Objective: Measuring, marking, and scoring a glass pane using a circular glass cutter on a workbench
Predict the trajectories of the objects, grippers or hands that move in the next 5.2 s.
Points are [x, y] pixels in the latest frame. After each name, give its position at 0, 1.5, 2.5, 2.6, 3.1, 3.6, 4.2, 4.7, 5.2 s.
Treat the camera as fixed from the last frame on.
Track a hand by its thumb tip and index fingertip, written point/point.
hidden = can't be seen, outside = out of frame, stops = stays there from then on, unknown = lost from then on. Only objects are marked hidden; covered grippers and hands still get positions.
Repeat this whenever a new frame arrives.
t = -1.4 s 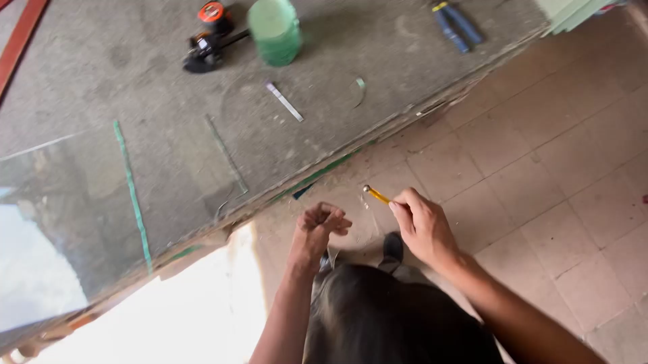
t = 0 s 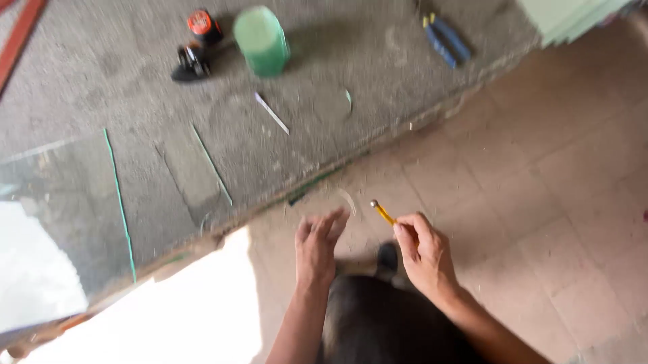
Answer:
yellow-handled glass cutter: [386, 215] [360, 68] stops
blue-handled pliers: [438, 30] [370, 161] [302, 190] [301, 191] [304, 190] [305, 190] [314, 196] [304, 183] [330, 189]
round glass disc: [336, 207] [287, 163] [285, 161] [285, 162] [286, 161] [287, 161] [287, 162] [289, 163] [287, 169]
left hand: [330, 212]/[325, 220] [286, 168]/[260, 162] [286, 167]/[254, 160] [287, 167]/[254, 160] [286, 167]/[254, 161] [287, 167]/[255, 161] [287, 168]/[257, 161] [290, 171]/[263, 160] [285, 172]/[279, 167]
right hand: [398, 227]/[398, 226] [394, 204]/[383, 204] [333, 223]/[329, 224] [333, 223]/[329, 225] [335, 225]/[330, 225] [336, 225]/[331, 224] [341, 229]/[342, 227] [331, 223]/[326, 220] [367, 229]/[356, 227]

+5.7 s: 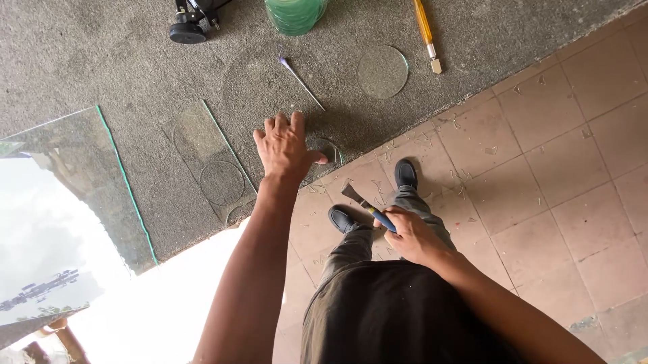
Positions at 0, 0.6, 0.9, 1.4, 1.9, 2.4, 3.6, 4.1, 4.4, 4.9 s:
yellow-handled glass cutter: [425, 28] [425, 28] [425, 28] [425, 28] [425, 28] [425, 28] [331, 88] [318, 123] [277, 138] [218, 167]
blue-handled pliers: [371, 208] [363, 195] [373, 206] [368, 204] [428, 183] [512, 11] outside stops
round glass disc: [324, 155] [325, 156] [325, 155] [326, 157] [326, 158] [382, 68] hidden hidden [369, 76] [369, 76]
scored glass strip: [210, 163] [210, 163] [210, 163] [210, 163] [210, 163] [210, 163] [209, 161] [218, 191] [199, 201] [224, 189]
left hand: [324, 162]/[299, 123] [323, 162]/[299, 127] [324, 160]/[301, 128] [324, 161]/[300, 129] [330, 163]/[305, 152] [374, 60]/[363, 66] [243, 178]/[206, 209] [230, 213]/[203, 231] [211, 226]/[195, 264] [245, 219]/[253, 225]
right hand: [390, 232]/[378, 227] [383, 218]/[388, 222] [389, 228]/[398, 236] [384, 224]/[388, 224] [434, 212]/[429, 208] [520, 54]/[519, 42] [334, 87]/[327, 90] [305, 134]/[310, 137] [275, 158]/[268, 158] [218, 186]/[217, 180]

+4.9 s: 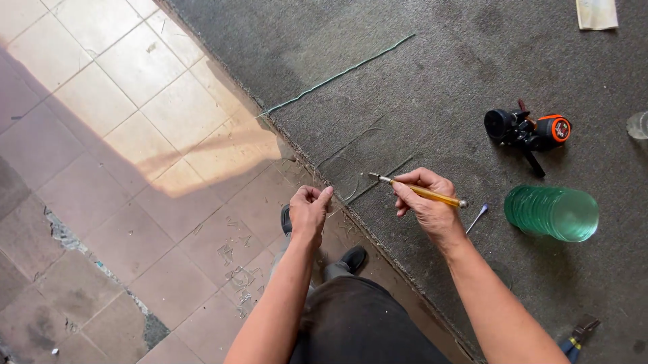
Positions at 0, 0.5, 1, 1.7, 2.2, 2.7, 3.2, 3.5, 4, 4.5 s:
yellow-handled glass cutter: [420, 191] [392, 194] [394, 196] [380, 209] [435, 259] [412, 317] outside outside outside [510, 351]
round glass disc: hidden hidden hidden [320, 204] [379, 245] [370, 275] [368, 321] [372, 337] outside [504, 316]
left hand: [331, 190]/[326, 198] [334, 182]/[330, 188] [334, 182]/[331, 188] [318, 205]/[317, 211] [323, 245]/[334, 235] [376, 268]/[372, 268] [377, 321]/[373, 319] [384, 339]/[379, 334] [379, 360]/[375, 360] [345, 203]/[337, 197]
right hand: [393, 186]/[394, 181] [374, 186]/[380, 187] [375, 188]/[384, 193] [391, 203]/[371, 182] [403, 247]/[399, 255] [415, 325]/[403, 325] outside outside outside [501, 319]/[496, 331]

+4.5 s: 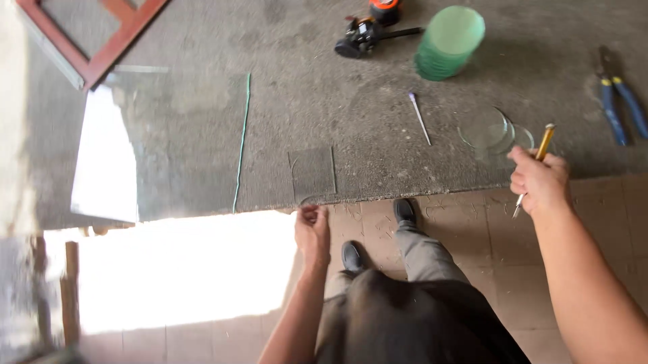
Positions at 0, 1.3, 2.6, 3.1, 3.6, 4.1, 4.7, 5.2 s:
yellow-handled glass cutter: [538, 162] [346, 136] [397, 189] [387, 276] [409, 276] [416, 272] [432, 277] [424, 280]
scored glass strip: [313, 173] [311, 172] [332, 202] [335, 282] [348, 287] hidden hidden hidden
round glass disc: hidden hidden hidden hidden hidden [356, 272] [368, 281] [368, 278]
left hand: [324, 206]/[319, 208] [318, 184]/[293, 190] [332, 220]/[329, 222] [329, 274]/[324, 271] [339, 279]/[335, 275] [361, 276]/[355, 269] [368, 269]/[357, 253] [365, 254]/[368, 254]
right hand: [513, 148]/[519, 159] [328, 146]/[329, 145] [416, 192]/[411, 196] [395, 281]/[400, 293] [420, 286]/[418, 295] [425, 280]/[426, 296] [441, 285]/[439, 298] [430, 286]/[430, 305]

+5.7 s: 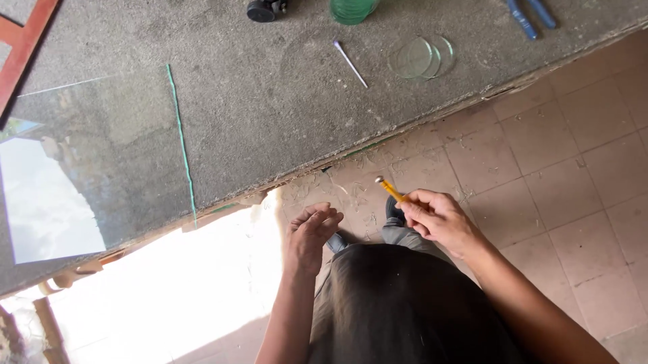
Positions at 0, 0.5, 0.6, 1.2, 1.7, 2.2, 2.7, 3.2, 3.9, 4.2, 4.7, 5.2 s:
yellow-handled glass cutter: [395, 194] [427, 169] [441, 139] [457, 2] [463, 12] stops
blue-handled pliers: [528, 14] [528, 14] [528, 14] [528, 14] [528, 14] [528, 14] [528, 14] [528, 14] outside outside [528, 114] [554, 129]
round glass disc: [332, 210] [391, 174] [399, 146] hidden hidden hidden hidden hidden hidden hidden hidden hidden
small stack of glass discs: hidden hidden hidden hidden [413, 63] [417, 62] [430, 50] [435, 30] [410, 61] [410, 59] [402, 69] [333, 70]
left hand: [326, 209]/[328, 205] [380, 183]/[383, 185] [388, 157]/[383, 153] [397, 72]/[378, 60] [407, 72]/[389, 67] [419, 71]/[394, 63] [445, 72]/[414, 23] [444, 58]/[418, 16] [391, 77]/[416, 37] [388, 71]/[415, 41] [381, 89]/[409, 49] [332, 95]/[327, 48]
right hand: [402, 204]/[399, 213] [401, 184]/[410, 190] [413, 155]/[424, 160] [456, 33]/[458, 27] [423, 60]/[434, 57] [431, 60]/[436, 55] [431, 51]/[437, 42] [443, 15]/[449, 20] [515, 24]/[530, 10] [531, 13]/[530, 23] [512, 144]/[507, 143] [535, 150]/[527, 149]

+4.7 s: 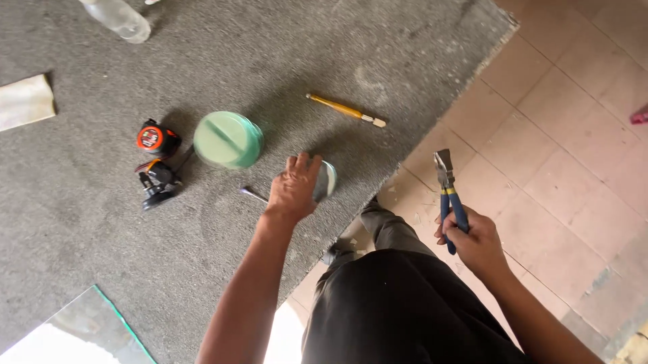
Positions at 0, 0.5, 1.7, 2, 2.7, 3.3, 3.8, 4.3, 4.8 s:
blue-handled pliers: [450, 198] [479, 215] [408, 227] [403, 224] [400, 224] [429, 136] [391, 81] stops
small stack of glass discs: [319, 180] [256, 219] [244, 229] [244, 229] [244, 229] [244, 229] [244, 229] [250, 227] [258, 222]
round glass disc: hidden [321, 181] [357, 190] [355, 192] [355, 192] [357, 193] [248, 234] hidden hidden
left hand: [310, 207]/[316, 161] [267, 243]/[240, 205] [350, 198]/[331, 162] [349, 202]/[321, 162] [349, 201]/[324, 166] [335, 191]/[330, 182] [259, 227]/[244, 231] [280, 232]/[227, 219] [281, 231]/[234, 215]
right hand: [449, 233]/[444, 235] [471, 239]/[464, 245] [428, 248]/[416, 243] [425, 247]/[415, 244] [415, 244]/[421, 246] [436, 165]/[433, 159] [381, 144]/[376, 135] [378, 206]/[370, 196] [356, 220]/[351, 210]

